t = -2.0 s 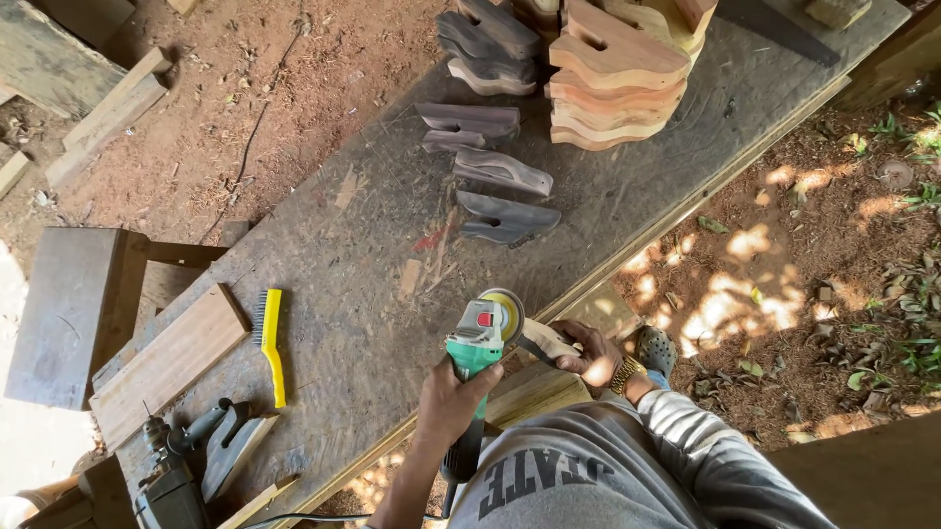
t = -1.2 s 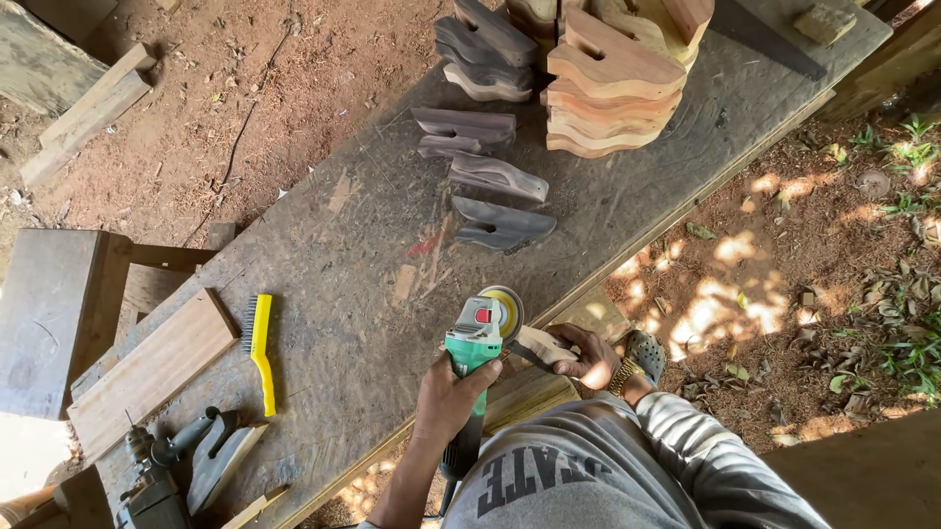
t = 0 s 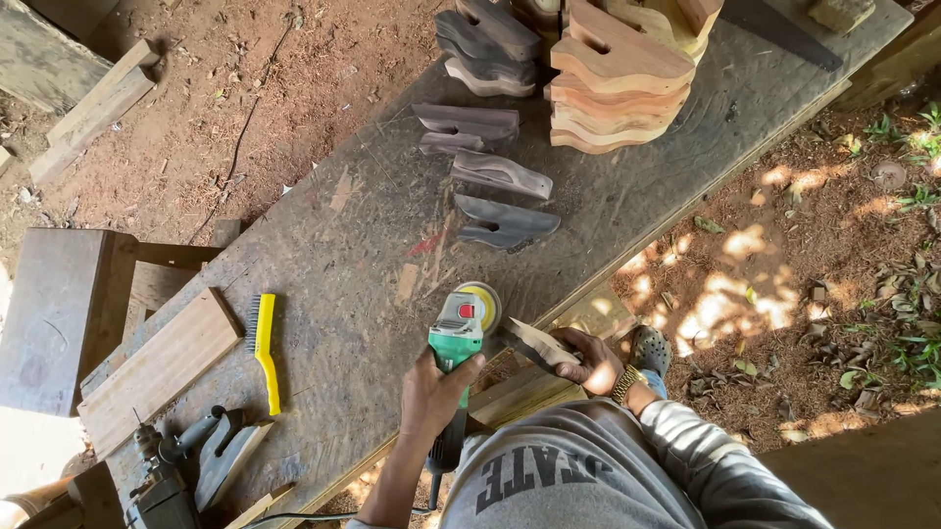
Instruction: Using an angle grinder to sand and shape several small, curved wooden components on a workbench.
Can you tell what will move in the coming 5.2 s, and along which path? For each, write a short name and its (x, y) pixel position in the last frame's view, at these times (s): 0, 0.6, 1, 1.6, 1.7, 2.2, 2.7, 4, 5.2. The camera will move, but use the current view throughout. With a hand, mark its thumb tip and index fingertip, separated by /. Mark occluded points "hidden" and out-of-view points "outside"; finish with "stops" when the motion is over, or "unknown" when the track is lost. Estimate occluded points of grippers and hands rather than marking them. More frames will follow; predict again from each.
green angle grinder: (454, 350) (460, 352) (467, 349) (463, 350) (464, 354) (455, 350) (463, 354) (481, 374) (479, 372)
left hand: (477, 361)/(463, 357) (482, 364)/(475, 362) (490, 358)/(475, 358) (489, 361)/(471, 358) (488, 363)/(470, 360) (489, 355)/(467, 355) (496, 362)/(473, 358) (500, 382)/(465, 366) (501, 391)/(483, 368)
right hand: (554, 373)/(548, 338) (554, 376)/(549, 336) (559, 373)/(547, 333) (558, 371)/(547, 335) (560, 372)/(548, 334) (559, 371)/(546, 333) (560, 375)/(547, 334) (550, 358)/(562, 352) (547, 353)/(574, 367)

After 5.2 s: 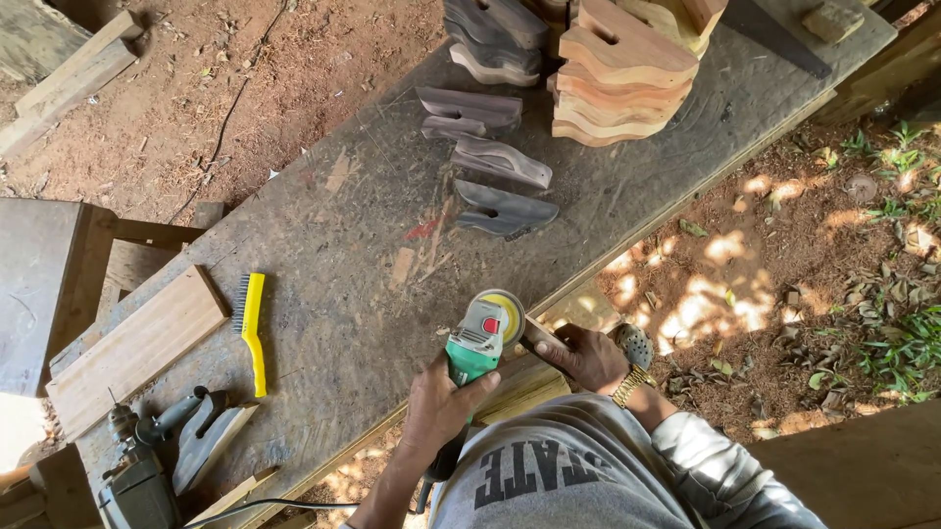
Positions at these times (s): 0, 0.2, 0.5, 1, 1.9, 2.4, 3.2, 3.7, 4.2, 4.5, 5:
green angle grinder: (470, 361) (468, 359) (461, 356) (478, 359) (474, 358) (469, 354) (481, 361) (471, 349) (474, 364) (469, 359) (454, 350)
curved dark and tan wooden piece: (541, 341) (536, 336) (537, 338) (541, 338) (540, 336) (535, 335) (542, 338) (533, 335) (539, 336) (537, 336) (525, 328)
left hand: (493, 381)/(474, 358) (488, 374)/(463, 351) (485, 370)/(460, 348) (499, 382)/(483, 355) (501, 377)/(482, 358) (493, 372)/(471, 350) (503, 382)/(479, 356) (492, 369)/(462, 351) (500, 387)/(481, 358) (493, 380)/(475, 357) (474, 362)/(439, 353)
right hand: (539, 345)/(563, 359) (539, 344)/(557, 348) (539, 362)/(554, 345) (531, 360)/(554, 342) (529, 355)/(550, 348) (527, 354)/(550, 340) (530, 367)/(552, 340) stops

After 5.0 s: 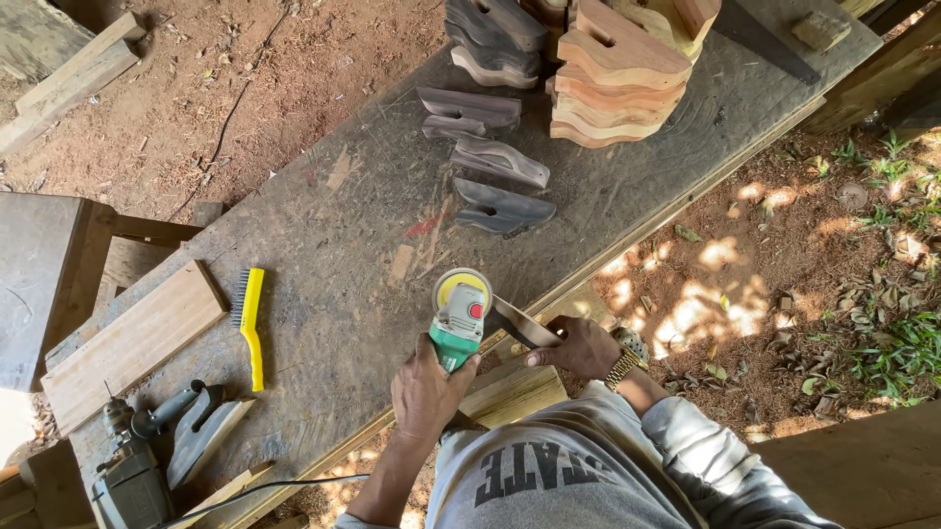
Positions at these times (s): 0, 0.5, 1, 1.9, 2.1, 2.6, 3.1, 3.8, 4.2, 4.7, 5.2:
green angle grinder: (453, 345) (472, 356) (460, 349) (469, 364) (460, 357) (465, 356) (454, 337) (463, 344) (448, 347) (434, 356) (383, 393)
curved dark and tan wooden piece: (523, 325) (536, 334) (529, 328) (535, 334) (534, 334) (537, 332) (529, 330) (538, 335) (532, 334) (533, 331) (487, 308)
left hand: (472, 358)/(437, 349) (494, 379)/(475, 357) (481, 363)/(454, 340) (488, 374)/(456, 362) (482, 368)/(451, 348) (484, 367)/(460, 355) (487, 347)/(457, 344) (487, 359)/(465, 350) (472, 359)/(454, 350) (457, 366)/(445, 358) (410, 395)/(404, 392)
right hand: (527, 363)/(551, 337) (526, 364)/(549, 336) (527, 363)/(548, 337) (537, 374)/(546, 337) (537, 374)/(546, 338) (537, 374)/(546, 336) (538, 372)/(540, 328) (549, 378)/(546, 332) (545, 377)/(545, 332) (545, 370)/(545, 343) (483, 326)/(477, 331)

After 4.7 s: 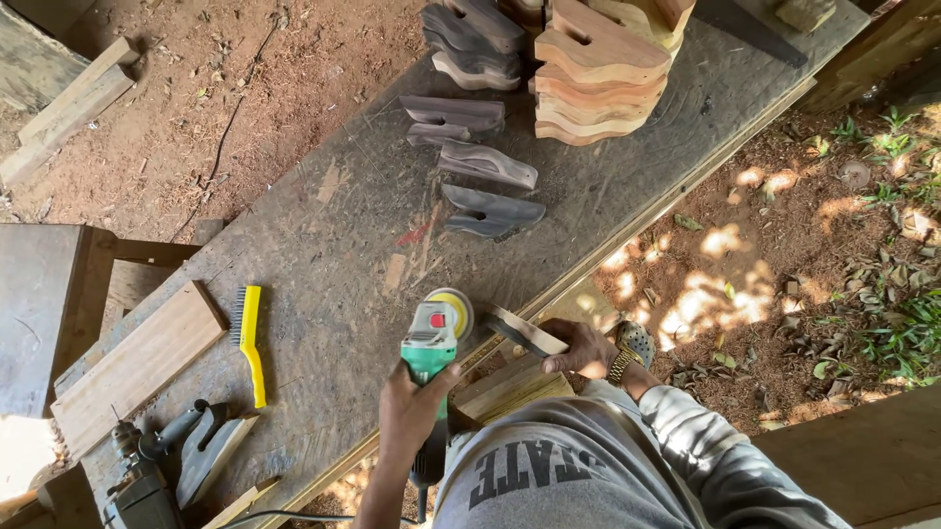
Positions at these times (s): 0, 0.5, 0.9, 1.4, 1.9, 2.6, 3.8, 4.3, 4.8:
green angle grinder: (428, 363) (378, 403) (352, 433) (375, 425) (452, 365) (461, 351) (443, 354) (460, 351) (482, 355)
curved dark and tan wooden piece: (526, 334) (479, 313) (454, 315) (495, 315) (535, 313) (541, 312) (550, 314) stops
left hand: (452, 372)/(439, 365) (404, 404)/(399, 401) (377, 433)/(371, 428) (402, 423)/(393, 425) (467, 381)/(439, 372) (482, 365)/(453, 360) (468, 362)/(448, 353) (481, 368)/(454, 356) (494, 370)/(462, 359)
right hand: (540, 372)/(540, 345) (475, 331)/(470, 336) (463, 337)/(487, 332) (517, 313)/(521, 295) (551, 320)/(553, 298) (541, 325)/(554, 299) (546, 329)/(561, 301) stops

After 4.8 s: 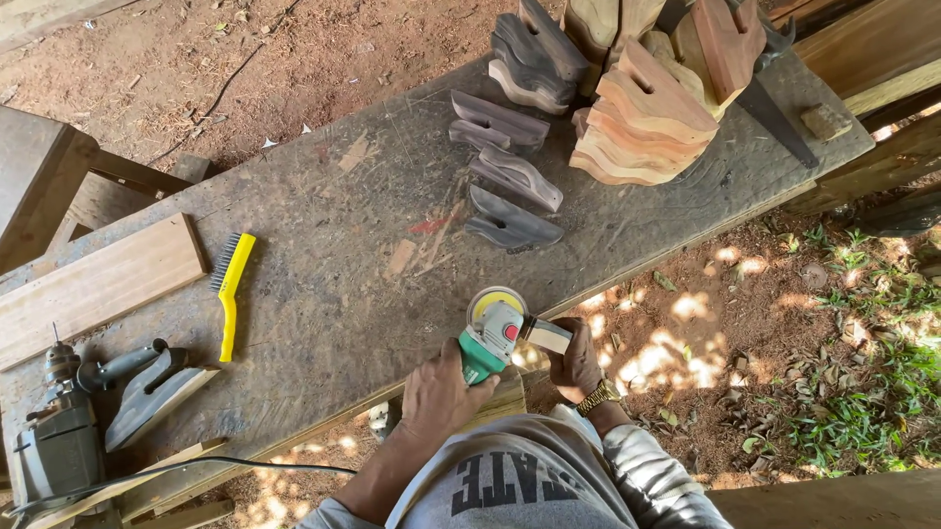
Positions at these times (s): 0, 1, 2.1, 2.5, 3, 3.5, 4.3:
green angle grinder: (479, 357) (454, 343) (458, 348) (449, 345) (449, 350) (455, 349) (459, 344)
left hand: (489, 375)/(459, 357) (484, 356)/(456, 344) (477, 366)/(459, 346) (469, 362)/(463, 355) (471, 370)/(460, 361) (475, 366)/(457, 344) (480, 362)/(461, 338)

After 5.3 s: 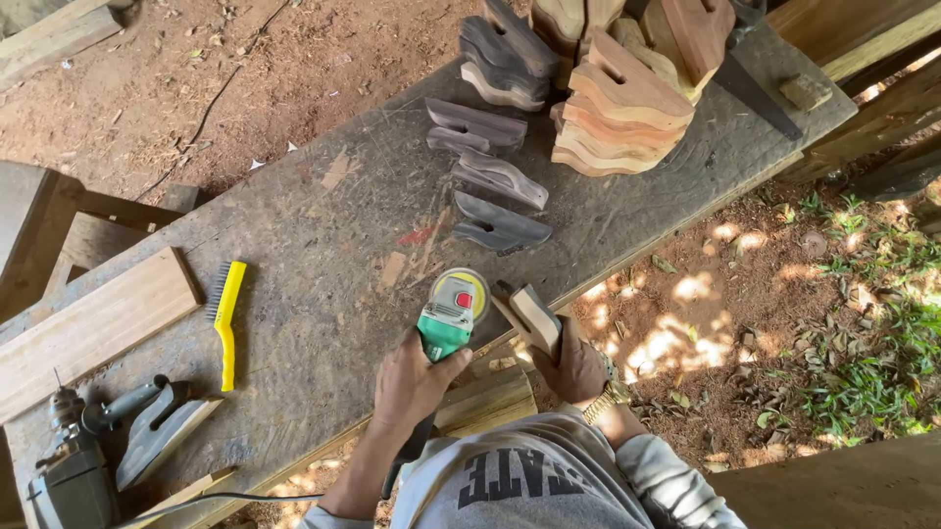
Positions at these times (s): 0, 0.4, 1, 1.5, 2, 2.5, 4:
green angle grinder: (443, 338) (460, 342) (457, 338) (460, 331) (458, 324) (460, 329) (427, 339)
curved dark and tan wooden piece: (531, 317) (525, 319) (515, 316) (505, 317) (510, 319) (514, 313) (487, 307)
left hand: (470, 353)/(435, 349) (479, 367)/(451, 356) (482, 354)/(452, 347) (485, 346)/(452, 346) (485, 343)/(447, 342) (482, 350)/(449, 345) (439, 364)/(406, 349)
right hand: (528, 347)/(557, 315) (528, 357)/(547, 333) (503, 370)/(524, 336) (485, 368)/(515, 341) (491, 372)/(519, 352) (503, 365)/(502, 360) (509, 270)/(482, 272)

